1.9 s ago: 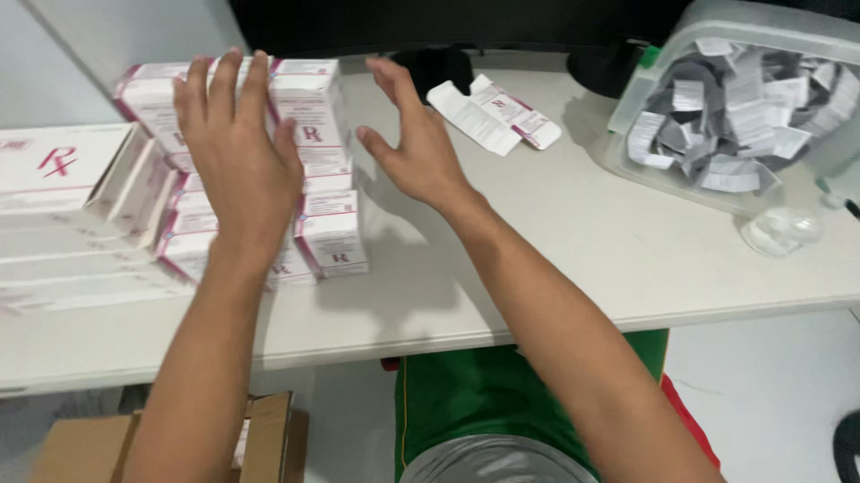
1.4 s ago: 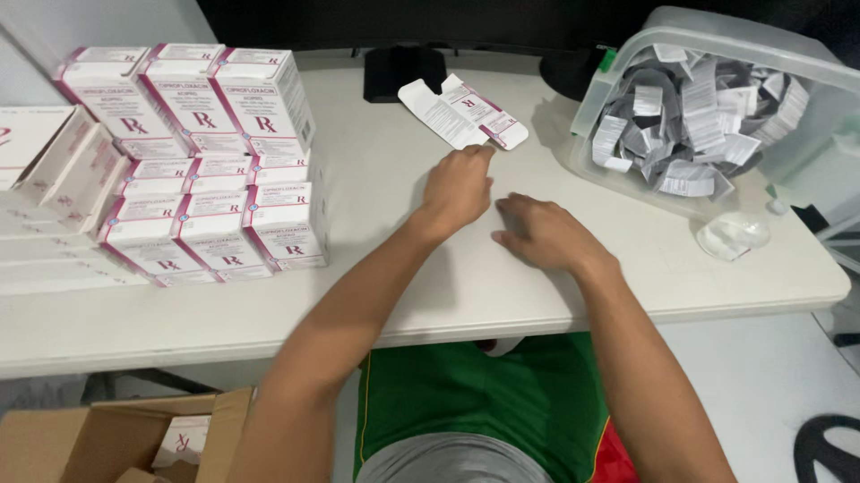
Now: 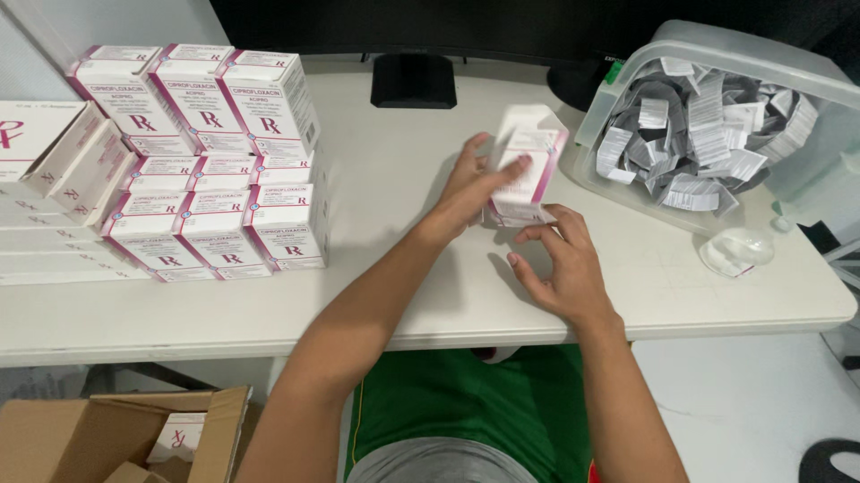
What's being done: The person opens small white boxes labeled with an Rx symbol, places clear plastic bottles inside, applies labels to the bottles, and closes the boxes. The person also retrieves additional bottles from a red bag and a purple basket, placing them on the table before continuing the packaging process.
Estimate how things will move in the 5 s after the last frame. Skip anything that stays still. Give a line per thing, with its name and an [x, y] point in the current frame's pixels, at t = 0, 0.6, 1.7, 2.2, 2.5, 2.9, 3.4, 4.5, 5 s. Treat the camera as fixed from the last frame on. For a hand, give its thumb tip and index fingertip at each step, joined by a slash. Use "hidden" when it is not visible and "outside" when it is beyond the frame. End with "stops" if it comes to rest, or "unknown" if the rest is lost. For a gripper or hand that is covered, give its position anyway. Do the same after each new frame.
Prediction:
white and pink Rx box with open flaps: [525, 166] [567, 192] [532, 248] [521, 247] [524, 248] [529, 253] [522, 253] [543, 225] [555, 221]
left hand: [521, 163]/[482, 137] [559, 196]/[530, 124] [543, 226]/[562, 205] [534, 227]/[549, 193] [543, 237]/[563, 189] [547, 244]/[574, 193] [545, 243]/[576, 187] [532, 179]/[524, 231] [558, 195]/[546, 179]
right hand: [511, 258]/[521, 239] [589, 228]/[626, 183] [602, 239]/[620, 226] [581, 241]/[574, 220] [592, 239]/[581, 218] [603, 241]/[589, 223] [593, 243]/[583, 223] [545, 257]/[583, 209] [550, 249]/[575, 212]

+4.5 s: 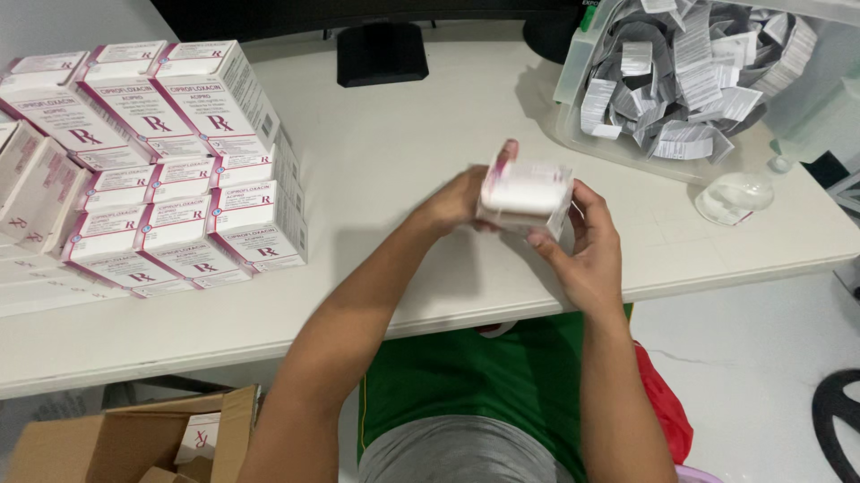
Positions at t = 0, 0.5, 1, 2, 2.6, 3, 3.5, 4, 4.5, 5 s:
white and pink Rx box with open flaps: [525, 199] [538, 194] [546, 199] [563, 208] [568, 219] [564, 224] [561, 225] [544, 212] [538, 199] [506, 166]
left hand: [511, 150]/[511, 206] [537, 165]/[526, 149] [541, 173]/[532, 150] [535, 177]/[536, 164] [532, 198]/[554, 168] [533, 207]/[550, 177] [535, 203]/[545, 196] [528, 179]/[540, 160] [538, 210]/[523, 152] [513, 180]/[471, 105]
right hand: [529, 232]/[565, 177] [536, 223]/[560, 180] [534, 226]/[568, 170] [565, 206]/[595, 196] [633, 212]/[601, 178] [620, 205]/[599, 176] [612, 203]/[584, 187] [606, 200]/[606, 176] [590, 202]/[601, 182] [722, 200]/[797, 184]

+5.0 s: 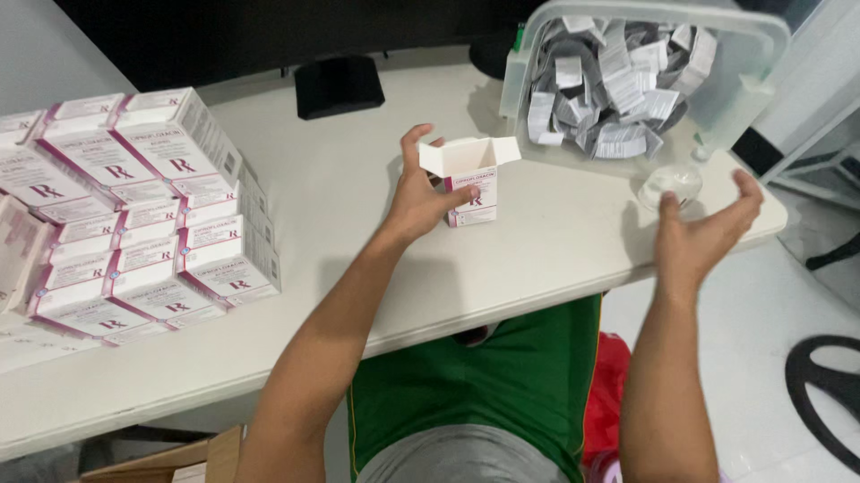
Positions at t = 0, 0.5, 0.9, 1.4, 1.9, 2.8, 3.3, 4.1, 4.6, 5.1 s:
clear plastic bottle: [673, 186] [607, 216] [520, 223] [523, 227] [521, 229] [521, 228] [542, 232] [542, 229] stops
folded printed paper leaflet: hidden hidden hidden [584, 153] [570, 237] [563, 215] [567, 248] [551, 257] [550, 253] [547, 251]
left hand: [479, 193]/[433, 126] [544, 251]/[541, 214] [537, 245]/[516, 207] [535, 246]/[513, 213] [524, 259]/[537, 212] [503, 215]/[518, 202] [522, 253]/[535, 211] [533, 263]/[524, 213] stops
right hand: [672, 198]/[734, 180] [599, 222]/[635, 206] [583, 192]/[594, 166] [595, 176]/[600, 154] [512, 275]/[514, 245] [564, 221]/[574, 207] [569, 258]/[561, 218] [547, 271]/[560, 210] [545, 261]/[557, 219] [544, 254]/[558, 219]

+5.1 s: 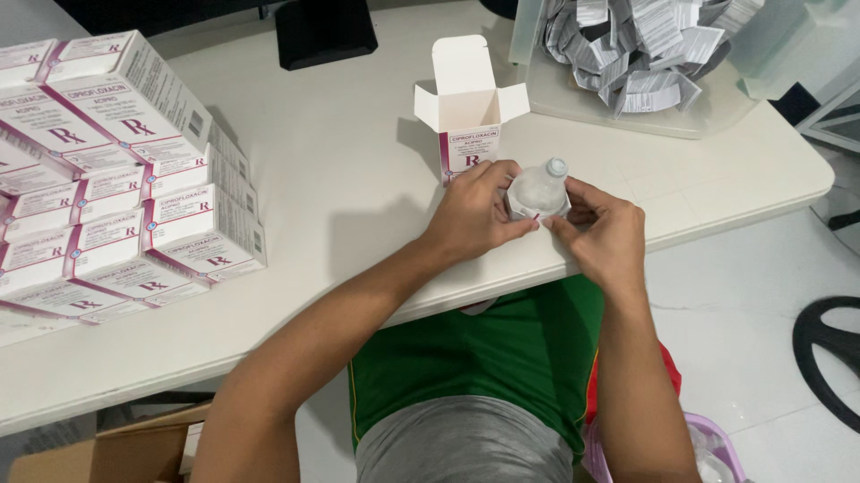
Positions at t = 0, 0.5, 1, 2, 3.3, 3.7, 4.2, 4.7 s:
left hand: [533, 227]/[519, 177] [532, 217]/[514, 167] [520, 211]/[516, 170] [531, 237]/[527, 166] [534, 241]/[529, 169] [540, 241]/[528, 165] [534, 245]/[518, 163] [521, 232]/[510, 178]
right hand: [547, 220]/[564, 181] [548, 220]/[565, 175] [550, 216]/[572, 178] [548, 222]/[559, 188] [557, 214]/[561, 201] [553, 217]/[568, 209] [559, 227]/[569, 189] [548, 229]/[559, 182]

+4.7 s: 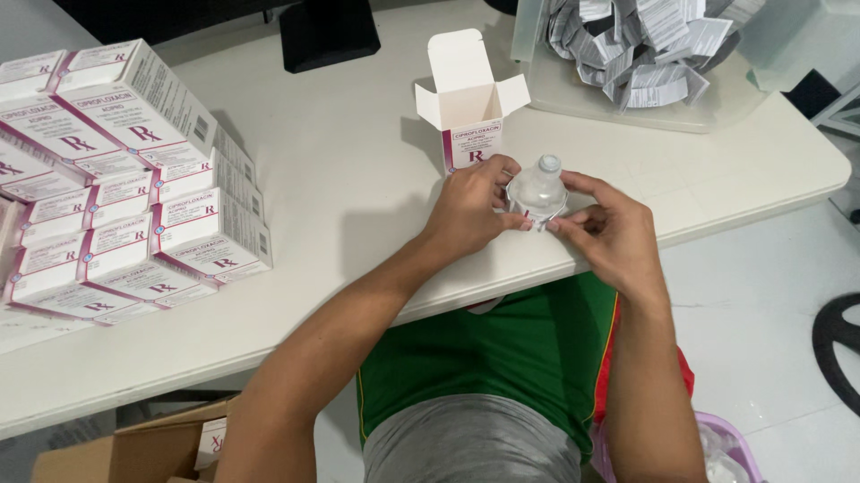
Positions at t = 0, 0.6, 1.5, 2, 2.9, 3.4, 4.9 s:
white and pink Rx box with open flaps: [472, 126] [472, 126] [472, 126] [472, 126] [488, 140] [490, 144] [482, 149]
clear plastic bottle: [539, 192] [539, 182] [464, 42] [483, 74] [494, 81] [493, 80] [480, 77]
folded printed paper leaflet: [550, 219] [547, 208] [478, 75] [491, 105] [503, 112] [504, 112] [496, 102]
left hand: [526, 230]/[515, 175] [529, 212]/[516, 171] [485, 75]/[431, 38] [467, 118]/[447, 84] [472, 118]/[446, 73] [473, 120]/[459, 67] [464, 113]/[452, 65]
right hand: [554, 227]/[565, 179] [545, 220]/[561, 162] [484, 76]/outside [499, 113]/[500, 51] [521, 119]/[516, 43] [518, 119]/[500, 56] [505, 102]/[495, 59]

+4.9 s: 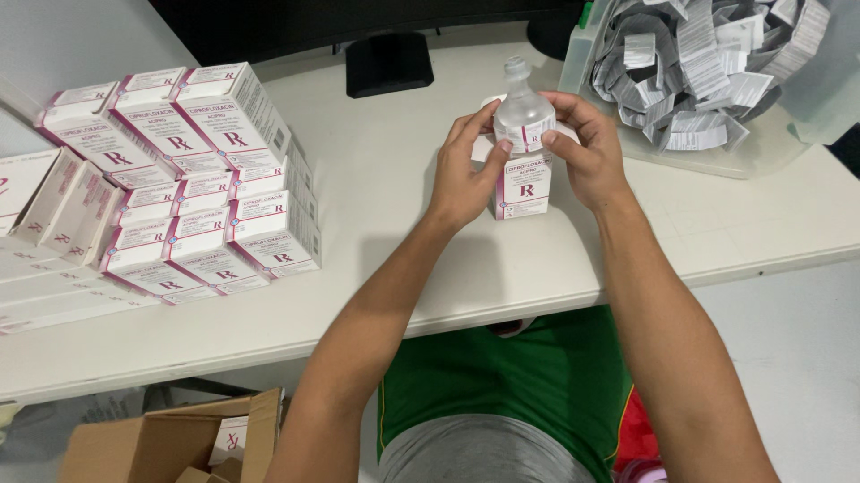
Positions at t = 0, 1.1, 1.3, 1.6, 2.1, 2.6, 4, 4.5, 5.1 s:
clear plastic bottle: [523, 114] [516, 120] [515, 124] [516, 125] [504, 128] [511, 129] [516, 136] [520, 140] [521, 143]
folded printed paper leaflet: [536, 137] [530, 144] [528, 147] [531, 146] [524, 148] [531, 151] [525, 159] hidden hidden
left hand: [506, 145]/[498, 103] [501, 144]/[499, 109] [498, 152]/[495, 117] [515, 164]/[497, 121] [523, 156]/[489, 114] [528, 161]/[496, 113] [530, 166]/[488, 120] [533, 171]/[501, 122] [532, 174]/[504, 125]
right hand: [544, 138]/[538, 100] [531, 152]/[533, 112] [529, 157]/[535, 119] [529, 158]/[545, 129] [545, 149]/[541, 139] [550, 150]/[550, 145] [547, 155]/[550, 123] [532, 145]/[546, 99] [532, 144]/[540, 98]

